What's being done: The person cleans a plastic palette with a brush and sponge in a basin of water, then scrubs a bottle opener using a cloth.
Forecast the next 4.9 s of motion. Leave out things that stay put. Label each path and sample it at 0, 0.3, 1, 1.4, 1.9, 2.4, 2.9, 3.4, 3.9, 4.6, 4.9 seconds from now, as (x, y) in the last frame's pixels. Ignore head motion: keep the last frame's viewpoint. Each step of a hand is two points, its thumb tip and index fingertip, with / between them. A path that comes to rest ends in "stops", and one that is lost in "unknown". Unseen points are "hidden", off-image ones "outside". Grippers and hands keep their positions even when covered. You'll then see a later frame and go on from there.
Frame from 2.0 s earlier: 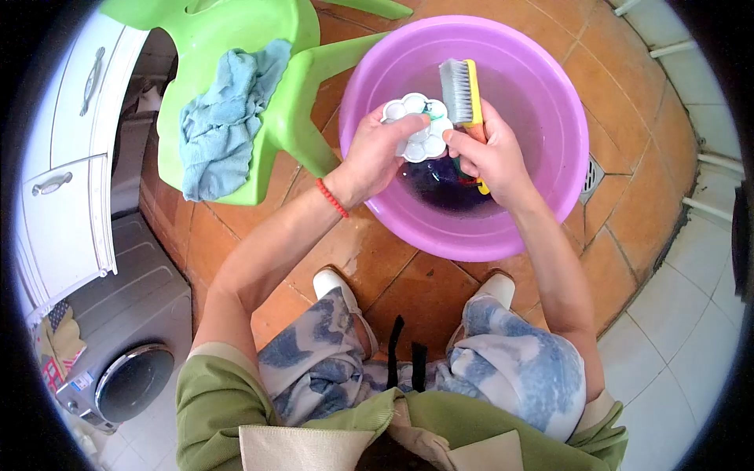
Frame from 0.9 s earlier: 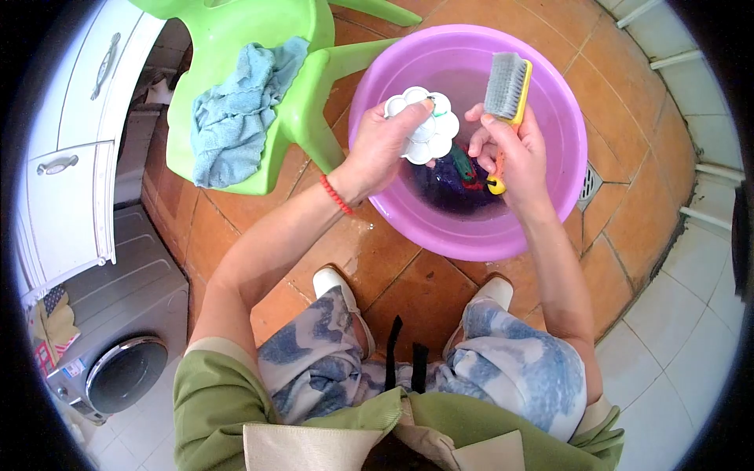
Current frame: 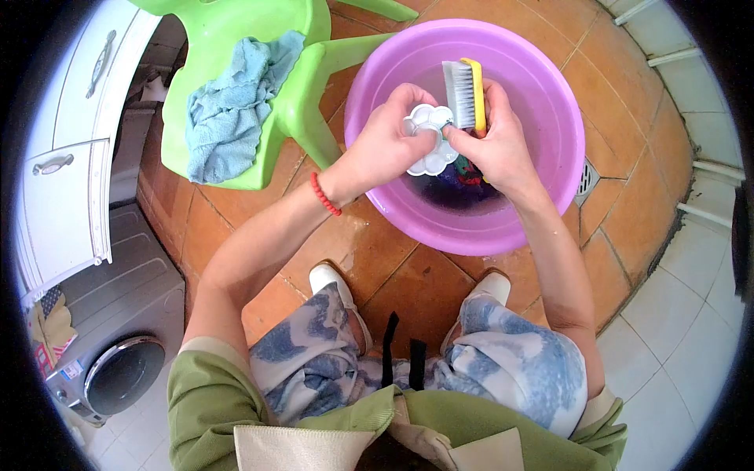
white flower-shaped plastic palette: (429, 139) (434, 135) (428, 147) (431, 149) (435, 146) (436, 145) (441, 143) (447, 135) (446, 131) (415, 135) (418, 134)
yellow and orange scrub brush: (472, 118) (480, 114) (472, 124) (473, 126) (481, 123) (482, 123) (482, 124) (478, 118) (476, 117) (433, 126) (437, 126)
left hand: (436, 133)/(433, 106) (439, 132)/(433, 105) (434, 141)/(428, 116) (435, 145)/(429, 118) (435, 139)/(428, 115) (437, 138)/(428, 113) (440, 139)/(433, 114) (441, 141)/(438, 115) (439, 138)/(436, 112) (418, 132)/(429, 118) (424, 131)/(434, 117)
right hand: (447, 127)/(467, 87) (453, 120)/(473, 89) (450, 135)/(459, 99) (448, 130)/(461, 100) (456, 127)/(467, 97) (457, 128)/(465, 98) (456, 126)/(464, 104) (455, 122)/(458, 107) (451, 119)/(450, 104) (433, 136)/(441, 110) (436, 136)/(444, 110)

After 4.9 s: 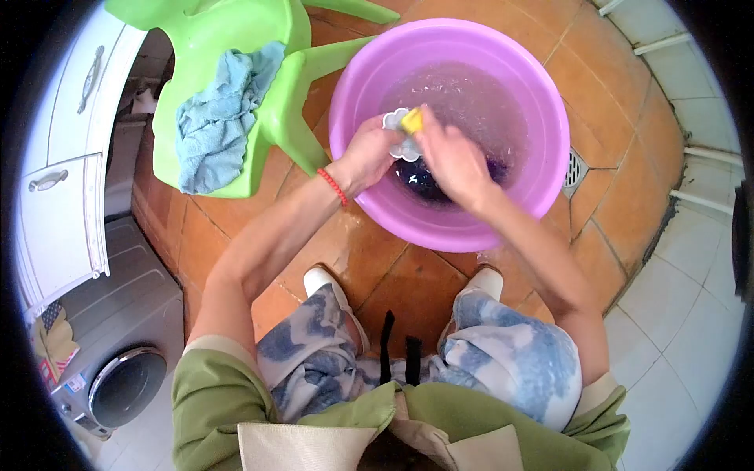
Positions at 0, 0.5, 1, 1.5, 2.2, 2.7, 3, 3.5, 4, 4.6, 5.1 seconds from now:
white flower-shaped plastic palette: (402, 135) (407, 133) (398, 126) (401, 116) (411, 114) (418, 117) (412, 117) (391, 127) (401, 123) (399, 99) (403, 97)
yellow and orange scrub brush: (419, 126) (462, 90) (418, 114) (454, 111) (455, 103) (457, 99) (463, 104) (449, 122) (423, 114) (477, 110) (389, 125)
left hand: (407, 132)/(417, 118) (406, 129)/(417, 117) (400, 124)/(404, 111) (403, 117)/(402, 95) (406, 121)/(420, 89) (410, 127)/(425, 94) (409, 121)/(413, 93) (392, 125)/(395, 107) (402, 129)/(411, 108) (371, 68)/(418, 64) (376, 73)/(423, 76)
right hand: (418, 137)/(426, 110) (457, 94)/(469, 75) (419, 127)/(420, 94) (428, 105)/(438, 97) (424, 103)/(436, 88) (429, 101)/(448, 89) (434, 103)/(444, 96) (439, 118)/(445, 93) (426, 126)/(422, 87) (472, 94)/(479, 79) (397, 144)/(389, 97)

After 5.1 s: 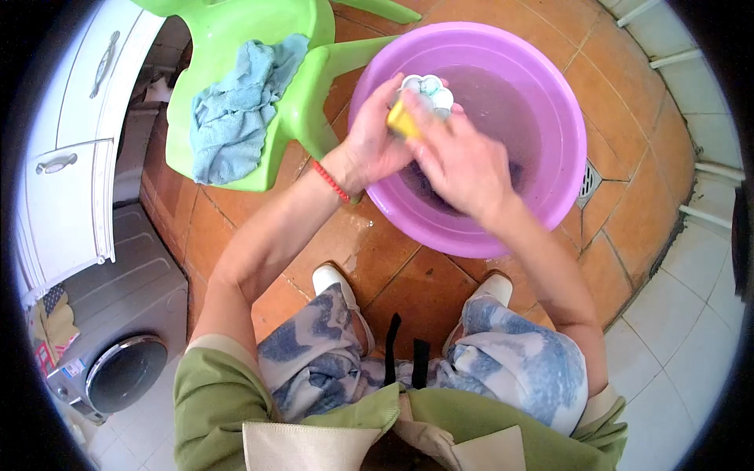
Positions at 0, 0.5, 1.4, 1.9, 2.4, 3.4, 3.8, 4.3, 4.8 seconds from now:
white flower-shaped plastic palette: (425, 99) (419, 111) (426, 115) (432, 110) (423, 112) (431, 121) (433, 113) (425, 122) (414, 127)
yellow and orange scrub brush: (411, 126) (436, 95) (418, 133) (503, 127) (505, 115) (444, 102) (423, 113) (433, 97) (484, 135)
left hand: (400, 73)/(446, 79) (399, 86)/(439, 85) (403, 96)/(442, 98) (409, 77)/(455, 80) (406, 84)/(449, 90) (410, 95)/(446, 88) (410, 94)/(447, 88) (414, 95)/(448, 91) (398, 103)/(424, 98)
right hand: (419, 146)/(412, 97) (437, 111)/(441, 70) (421, 149)/(419, 104) (510, 103)/(506, 93) (499, 120)/(515, 97) (443, 111)/(459, 80) (421, 124)/(441, 87) (429, 108)/(448, 78) (468, 126)/(491, 111)

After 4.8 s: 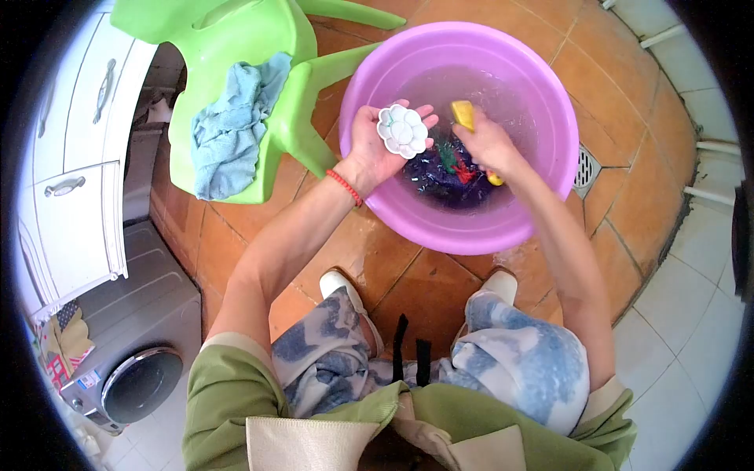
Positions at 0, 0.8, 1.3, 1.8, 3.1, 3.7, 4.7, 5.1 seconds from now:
white flower-shaped plastic palette: (402, 131) (413, 98) (432, 118) (425, 125) (411, 117) (412, 110) (401, 109) (411, 117)
yellow and orange scrub brush: (474, 132) (429, 87) (423, 138) (421, 114) (450, 111) (454, 107) (501, 95) (479, 99)
left hand: (384, 108)/(409, 101) (406, 81)/(448, 67) (404, 98)/(441, 77) (410, 102)/(445, 84) (377, 94)/(408, 73) (378, 88)/(422, 70) (369, 95)/(405, 80) (408, 101)/(418, 105)
right hand: (457, 125)/(479, 107) (426, 111)/(446, 72) (426, 157)/(435, 113) (425, 136)/(431, 90) (448, 124)/(459, 89) (443, 113)/(451, 93) (474, 99)/(485, 89) (482, 105)/(486, 85)

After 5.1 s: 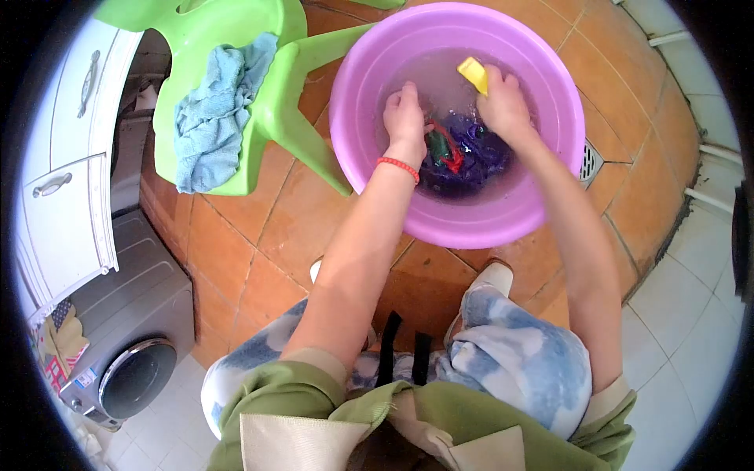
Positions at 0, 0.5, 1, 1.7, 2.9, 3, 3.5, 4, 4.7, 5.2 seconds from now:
white flower-shaped plastic palette: (406, 102) (418, 109) (399, 96) (413, 95) (419, 96) (421, 93) (444, 102) (466, 131) stops
yellow and orange scrub brush: (482, 85) (508, 100) (421, 75) stops
green-handled metal bottle opener: (437, 144) (437, 144) (461, 95) (437, 93) (481, 78) (490, 76) (468, 99) (425, 113) (441, 105) (452, 101)
dark purple cloth: (464, 159) (464, 159) (464, 159) (464, 159) (464, 159) (464, 159) (464, 159) (464, 159) (498, 120) (473, 93)
left hand: (406, 84)/(416, 89) (399, 88)/(419, 84) (376, 78)/(404, 65) (396, 60)/(457, 66) (405, 64)/(461, 68) (401, 64)/(457, 68) (433, 69)/(453, 77) (416, 81)/(430, 99) (442, 93)/(449, 90) (463, 105)/(468, 94)
right hand: (485, 91)/(489, 70) (474, 94)/(475, 80) (462, 114)/(460, 104) (463, 106)/(450, 88) (490, 91)/(474, 78) (494, 88)/(476, 77) (469, 106)/(454, 97) (467, 122)/(471, 86) (498, 83)/(489, 81) (469, 64)/(478, 62)

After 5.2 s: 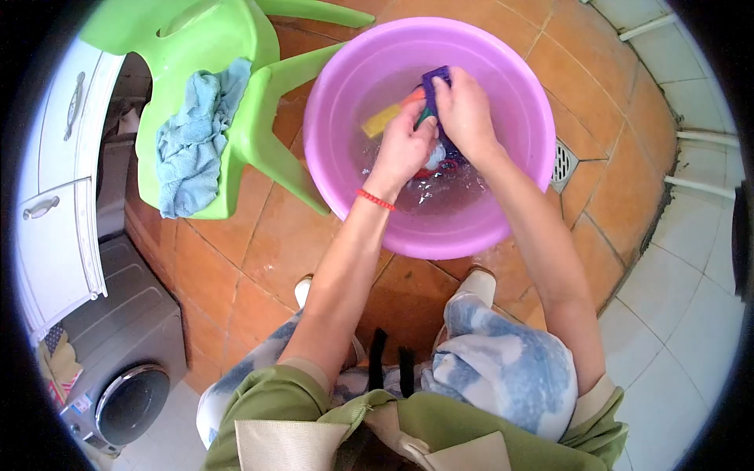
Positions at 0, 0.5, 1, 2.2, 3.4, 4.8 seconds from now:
dark purple cloth: (443, 108) (448, 122) (457, 124) (435, 126) (438, 111) (439, 122)
left hand: (436, 120)/(441, 109) (429, 112)/(424, 102) (439, 112)/(439, 125) (425, 119)/(419, 103) (443, 125)/(442, 123) (439, 126)/(436, 131)
right hand: (440, 78)/(450, 75) (428, 96)/(431, 93) (446, 95)/(435, 84) (423, 93)/(433, 89) (439, 105)/(435, 93) (440, 106)/(424, 72)

